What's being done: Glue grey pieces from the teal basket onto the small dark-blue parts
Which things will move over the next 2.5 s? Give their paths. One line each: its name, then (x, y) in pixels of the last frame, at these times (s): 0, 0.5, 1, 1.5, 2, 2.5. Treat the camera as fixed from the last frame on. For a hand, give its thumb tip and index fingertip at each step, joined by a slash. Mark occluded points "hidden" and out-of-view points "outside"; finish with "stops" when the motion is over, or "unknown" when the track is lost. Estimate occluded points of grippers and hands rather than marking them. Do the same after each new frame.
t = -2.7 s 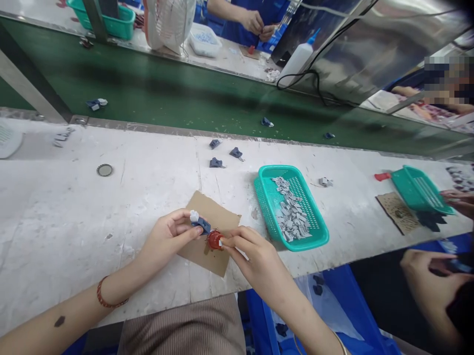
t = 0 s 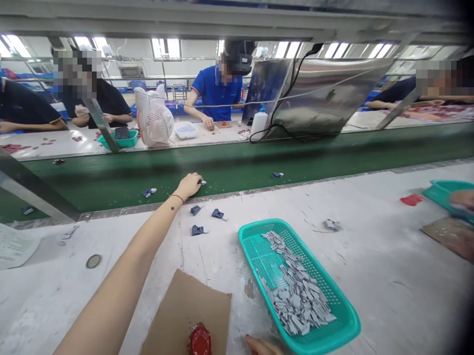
dark-blue part with white tip: (201, 182) (104, 213) stops
white glue bottle with blue nozzle: (15, 247) (15, 247) outside outside outside outside
left hand: (206, 184)/(205, 178) (170, 212)/(174, 202) outside/(24, 259) outside outside outside

